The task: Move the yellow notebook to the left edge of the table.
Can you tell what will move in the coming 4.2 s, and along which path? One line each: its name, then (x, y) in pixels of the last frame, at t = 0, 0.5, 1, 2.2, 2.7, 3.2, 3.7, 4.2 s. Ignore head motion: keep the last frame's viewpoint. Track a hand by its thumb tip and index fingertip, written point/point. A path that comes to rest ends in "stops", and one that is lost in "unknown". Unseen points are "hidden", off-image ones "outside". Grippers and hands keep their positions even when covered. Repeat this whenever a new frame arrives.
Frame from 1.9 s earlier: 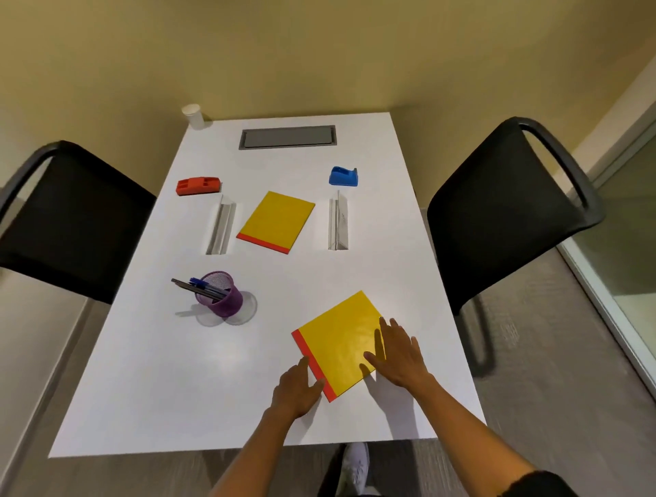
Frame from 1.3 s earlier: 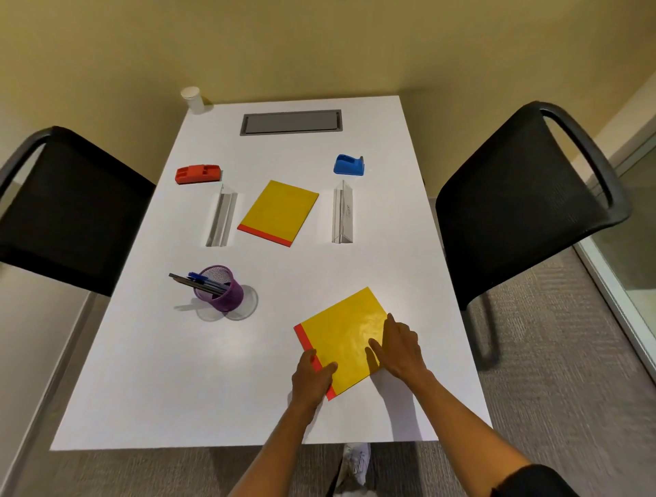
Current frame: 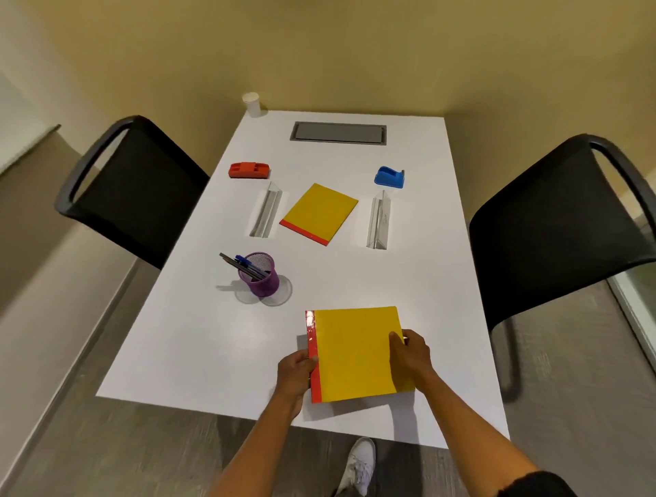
yellow notebook with red binding: (358, 354) (289, 389) (143, 452) outside (4, 225) (39, 144) (123, 87) (187, 79)
left hand: (316, 356)/(323, 354) (236, 411)/(239, 394) outside/(66, 483) outside outside outside (97, 90)/(97, 81) (171, 76)/(181, 74)
right hand: (393, 333)/(393, 334) (333, 365)/(337, 362) (186, 418)/(200, 407) (25, 271)/(34, 272) (40, 221)/(49, 225) (73, 163)/(74, 161) (139, 109)/(148, 111) (191, 99)/(200, 106)

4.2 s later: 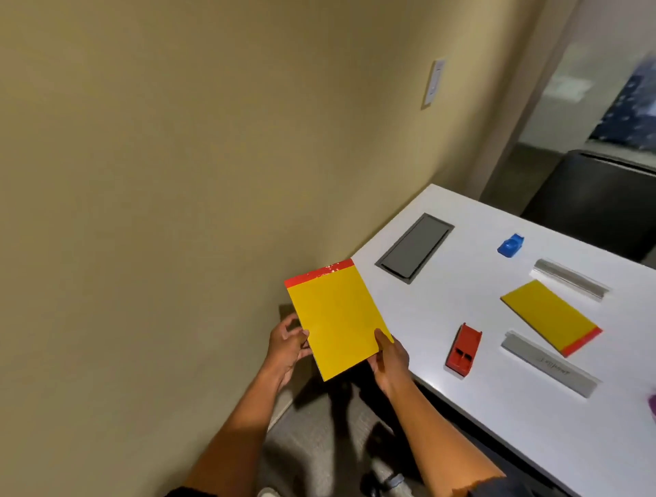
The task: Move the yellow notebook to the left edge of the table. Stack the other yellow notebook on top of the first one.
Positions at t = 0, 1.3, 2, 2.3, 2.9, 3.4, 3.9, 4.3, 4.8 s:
yellow notebook with red binding: (338, 317) (390, 298) (374, 294) (374, 287) (374, 277) (366, 270) stops
left hand: (307, 335)/(306, 319) (368, 239)/(369, 240) (363, 223)/(360, 233) (363, 221)/(360, 230) (363, 225)/(358, 231) (383, 238)/(379, 236) (427, 254)/(424, 251) (473, 261)/(467, 262) (513, 279)/(506, 281)
right hand: (374, 335)/(374, 333) (416, 278)/(418, 279) (403, 277)/(404, 277) (401, 272)/(401, 271) (403, 264)/(409, 265) (425, 268)/(452, 261) (477, 290)/(514, 288) (522, 295)/(560, 301) (563, 315)/(596, 332)

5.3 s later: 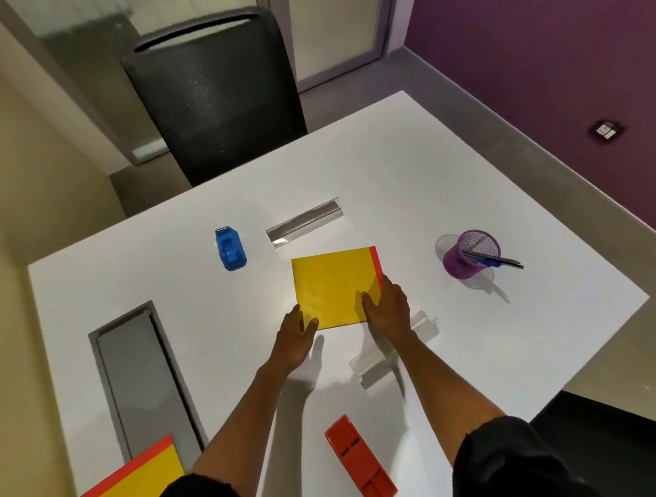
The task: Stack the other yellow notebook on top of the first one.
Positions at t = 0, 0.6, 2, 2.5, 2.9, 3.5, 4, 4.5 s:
yellow notebook with red binding: (338, 287) (332, 285) (232, 427) (219, 476) (205, 481) (187, 489) outside outside
left hand: (315, 317)/(301, 304) (304, 302)/(293, 300) outside/(164, 484) outside outside outside outside outside
right hand: (364, 290)/(380, 279) (362, 277)/(372, 270) (227, 393)/(237, 370) (234, 466)/(235, 444) (221, 457)/(228, 432) (199, 465)/(207, 439) (172, 492)/(179, 463) outside/(174, 478)

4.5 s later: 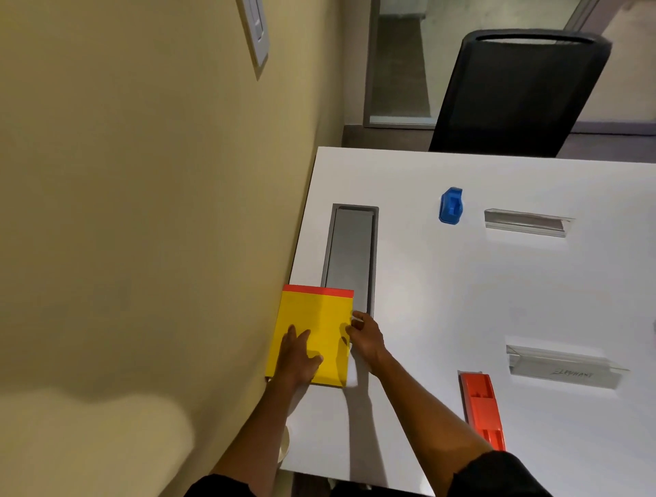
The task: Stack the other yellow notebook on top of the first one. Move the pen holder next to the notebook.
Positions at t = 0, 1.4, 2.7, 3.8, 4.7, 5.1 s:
left hand: (322, 355)/(306, 329) (322, 375)/(332, 333) outside/(638, 404) outside outside/(640, 346) outside/(622, 354)
right hand: (348, 326)/(352, 313) (341, 348)/(349, 328) outside outside outside outside

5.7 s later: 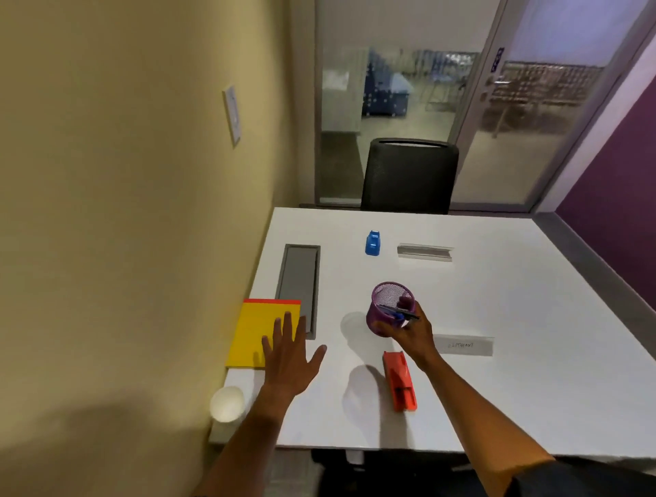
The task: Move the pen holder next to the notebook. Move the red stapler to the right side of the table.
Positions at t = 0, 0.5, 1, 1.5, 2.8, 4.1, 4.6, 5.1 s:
purple mesh pen holder with pens: (391, 308) (332, 292) (298, 264) (276, 267) (258, 273) stops
red stapler: (400, 380) (400, 380) (400, 380) (400, 380) (400, 380) (389, 361) (356, 316) (361, 299)
left hand: (323, 344)/(300, 314) (286, 328)/(266, 311) (286, 307)/(267, 291) (282, 301)/(263, 291) (290, 305)/(272, 285) (323, 352)/(312, 327) (303, 328)/(288, 306) (323, 310)/(304, 292)
right hand: (377, 327)/(398, 300) (322, 308)/(340, 285) (290, 275)/(302, 257) (270, 274)/(280, 258) (299, 293)/(314, 271) (386, 371)/(398, 356) (348, 323)/(360, 313) (356, 307)/(368, 293)

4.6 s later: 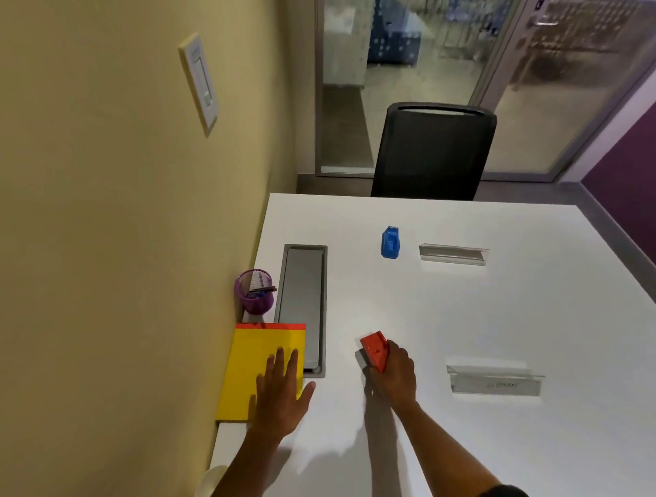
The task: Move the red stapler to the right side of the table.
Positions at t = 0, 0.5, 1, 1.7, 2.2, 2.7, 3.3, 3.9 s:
red stapler: (376, 351) (385, 336) (521, 401) outside outside outside outside outside
left hand: (313, 381)/(293, 348) (340, 369)/(314, 334) (456, 420)/(435, 357) outside outside outside outside outside
right hand: (369, 368)/(383, 352) (380, 353)/(395, 331) (514, 431)/(541, 395) outside outside outside outside outside

